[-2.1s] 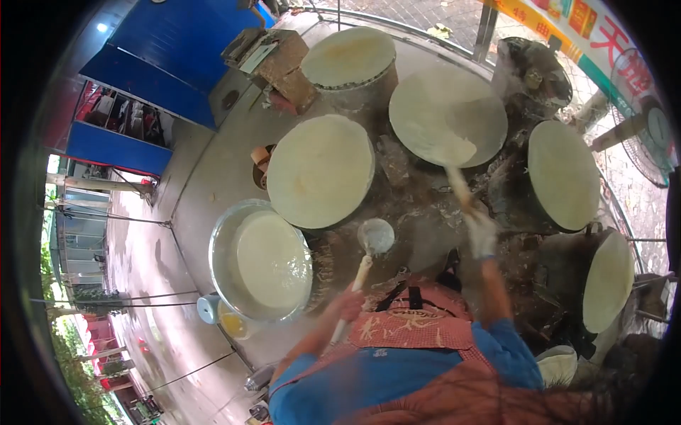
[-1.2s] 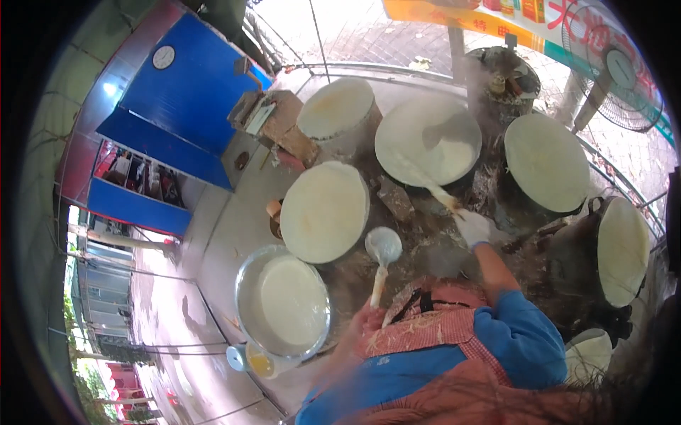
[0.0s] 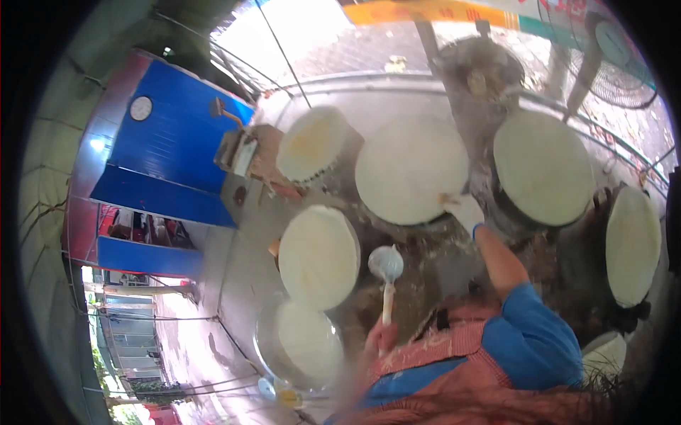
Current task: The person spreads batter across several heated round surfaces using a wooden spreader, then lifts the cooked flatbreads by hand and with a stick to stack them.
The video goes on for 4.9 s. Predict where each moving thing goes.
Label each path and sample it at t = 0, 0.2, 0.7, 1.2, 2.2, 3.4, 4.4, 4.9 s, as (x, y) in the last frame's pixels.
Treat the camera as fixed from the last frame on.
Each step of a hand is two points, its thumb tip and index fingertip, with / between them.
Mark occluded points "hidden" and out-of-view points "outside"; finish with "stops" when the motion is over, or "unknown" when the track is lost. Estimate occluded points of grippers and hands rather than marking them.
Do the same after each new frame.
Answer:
metal ladle with wooden handle: (388, 288) (382, 297) (376, 270) (380, 208) (462, 298) (632, 267) (623, 240) (588, 243)
long wooden spreader stick: (426, 191) (462, 179) hidden hidden (503, 278) (624, 303) (623, 301) (617, 314)
left hand: (386, 327)/(388, 322) (381, 326)/(378, 335) (375, 306)/(378, 296) (398, 217)/(391, 213) (443, 313)/(445, 320) (630, 276)/(630, 270) (612, 235)/(612, 241) (573, 239)/(576, 245)
right hand: (450, 203)/(453, 200) (477, 204)/(474, 202) (466, 191)/(469, 189) (491, 218)/(494, 214) (502, 341)/(512, 334) (598, 329)/(598, 329) (594, 328)/(592, 326) (593, 339)/(592, 340)

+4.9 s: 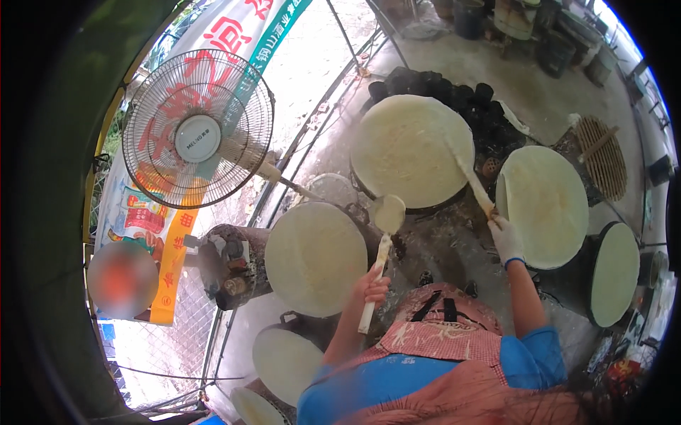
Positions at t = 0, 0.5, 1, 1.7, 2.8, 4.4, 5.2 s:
metal ladle with wooden handle: (384, 244) (386, 270) (420, 299) (407, 283) (474, 276) outside outside
long wooden spreader stick: (472, 181) (460, 214) (466, 223) (559, 105) (638, 190) outside outside
thin round flatbread: (543, 206) (543, 206) (542, 208) (580, 170) (608, 164) stops
left hand: (376, 265)/(381, 266) (378, 286)/(374, 303) (411, 318)/(407, 330) (399, 299)/(396, 314) (466, 297)/(479, 291) outside outside
right hand: (491, 222)/(493, 217) (483, 243)/(476, 236) (504, 267)/(513, 259) (605, 172)/(607, 171) (620, 199)/(618, 209) outside outside

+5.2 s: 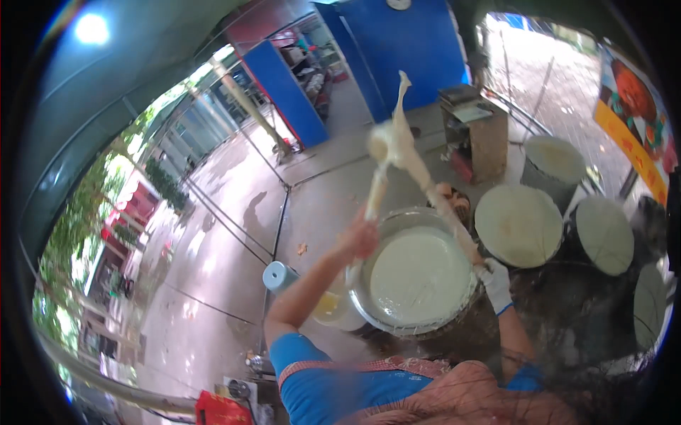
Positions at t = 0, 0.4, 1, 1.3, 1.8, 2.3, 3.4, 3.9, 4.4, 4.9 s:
metal ladle with wooden handle: (380, 178) (517, 216) hidden hidden hidden outside (594, 410) (583, 382) (579, 367) (580, 362)
long wooden spreader stick: (434, 197) (536, 266) hidden hidden hidden hidden hidden hidden hidden hidden
left hand: (375, 219)/(374, 208) (492, 249)/(493, 250) unknown
right hand: (478, 270)/(482, 269) (538, 334)/(538, 334) outside outside unknown

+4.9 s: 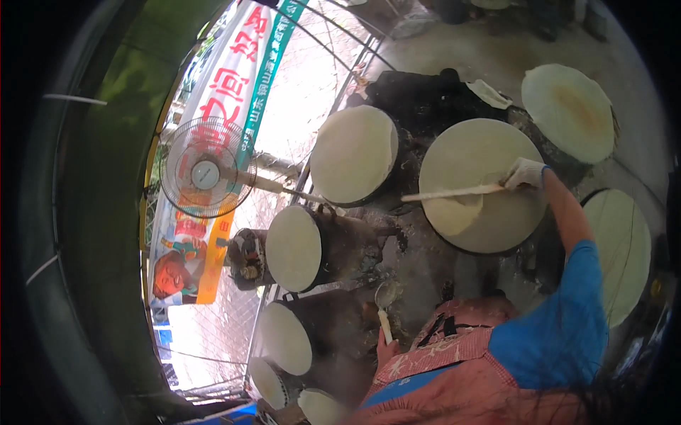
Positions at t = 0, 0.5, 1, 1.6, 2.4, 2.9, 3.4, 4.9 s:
metal ladle with wooden handle: (383, 314) (369, 313) (355, 317) (369, 311) (403, 299) (376, 307) (379, 290) (394, 293)
long wooden spreader stick: (455, 192) (503, 246) (478, 251) (521, 230) (539, 169) (520, 218) (502, 203) (435, 190)
left hand: (397, 339)/(383, 324) (374, 338)/(366, 319) (360, 347)/(351, 327) (368, 342)/(368, 323) (398, 334)/(399, 316) (375, 333)/(375, 333) (372, 302)/(370, 311) (391, 308)/(398, 303)
right hand: (516, 188)/(512, 186) (516, 302)/(519, 294) (477, 289)/(482, 282) (524, 272)/(527, 268) (545, 222)/(548, 216) (522, 257)/(519, 252) (530, 236)/(534, 237) (476, 238)/(484, 228)

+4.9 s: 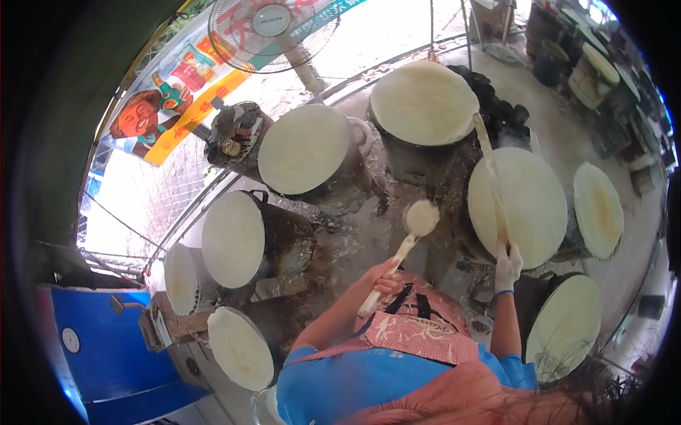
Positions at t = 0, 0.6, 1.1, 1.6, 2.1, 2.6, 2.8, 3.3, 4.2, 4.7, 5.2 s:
metal ladle with wooden handle: (405, 246) (361, 222) (355, 214) (388, 219) (421, 234) (407, 253) (403, 259) (401, 262) (425, 267) (401, 250) (413, 254)
long wooden spreader stick: (493, 183) (497, 89) (454, 37) (608, 74) (565, 146) (603, 241) (552, 270) (577, 281) (608, 349) hidden (569, 171)
thin round flatbread: (424, 103) (424, 103) (422, 95) (575, 149) (618, 202) (601, 211) stops
thin round flatbread: (564, 327) (564, 327) (564, 327) (564, 327) (564, 327) (564, 327) (564, 327) (564, 327) (567, 326) (638, 292) (612, 214)
left hand: (394, 259)/(403, 259) (352, 233)/(341, 248) (349, 228)/(342, 240) (387, 224)/(378, 236) (409, 244)/(400, 258) (389, 268)/(377, 281) (386, 268)/(373, 280) (383, 270)/(371, 282) (405, 276)/(389, 285) (389, 259)/(380, 273) (402, 267)/(396, 281)
right hand: (503, 242)/(508, 240) (484, 128)/(485, 136) (466, 95)/(472, 101) (617, 141)/(616, 144) (600, 191)/(601, 190) (578, 283)/(581, 290) (546, 301)/(551, 308) (561, 317)/(562, 321) (585, 368)/(584, 371) unknown

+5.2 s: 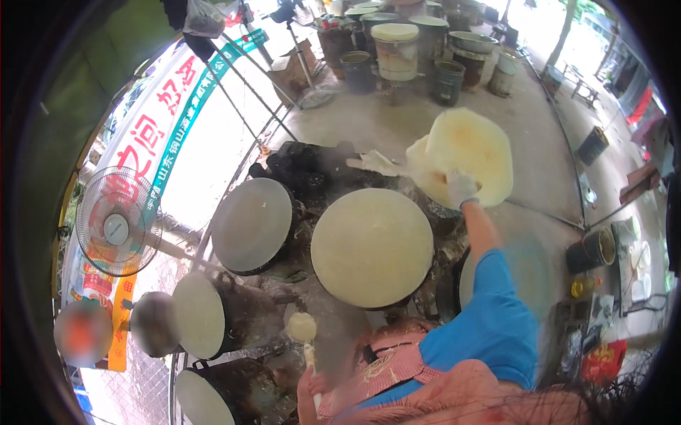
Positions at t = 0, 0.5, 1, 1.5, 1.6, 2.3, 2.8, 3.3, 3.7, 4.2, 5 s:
metal ladle with wooden handle: (309, 351) (306, 380) outside outside outside outside outside outside outside hidden outside
long wooden spreader stick: (394, 170) (353, 181) outside outside outside hidden hidden outside outside hidden outside
left hand: (309, 365)/(311, 378) (316, 401)/(326, 402) outside outside outside outside outside outside outside unknown
right hand: (454, 178)/(456, 174) (371, 205)/(374, 194) (286, 422)/(277, 414) outside outside outside outside outside outside outside outside

